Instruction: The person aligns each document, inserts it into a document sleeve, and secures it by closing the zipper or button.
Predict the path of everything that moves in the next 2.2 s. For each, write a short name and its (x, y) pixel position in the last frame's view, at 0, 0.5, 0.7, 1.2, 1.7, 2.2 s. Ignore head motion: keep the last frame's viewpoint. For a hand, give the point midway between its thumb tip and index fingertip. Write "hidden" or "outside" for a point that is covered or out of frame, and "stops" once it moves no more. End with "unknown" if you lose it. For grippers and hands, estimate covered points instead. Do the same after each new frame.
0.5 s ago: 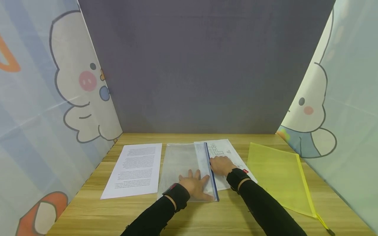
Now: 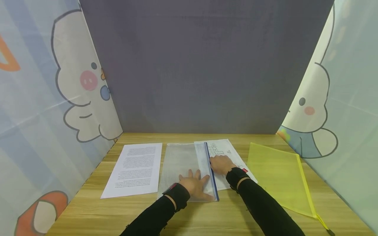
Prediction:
left hand: (212, 191) (212, 192) (212, 191) (204, 175) (201, 169) (200, 170)

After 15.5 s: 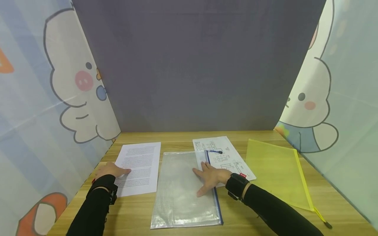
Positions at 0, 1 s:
left hand: (115, 173) (114, 163)

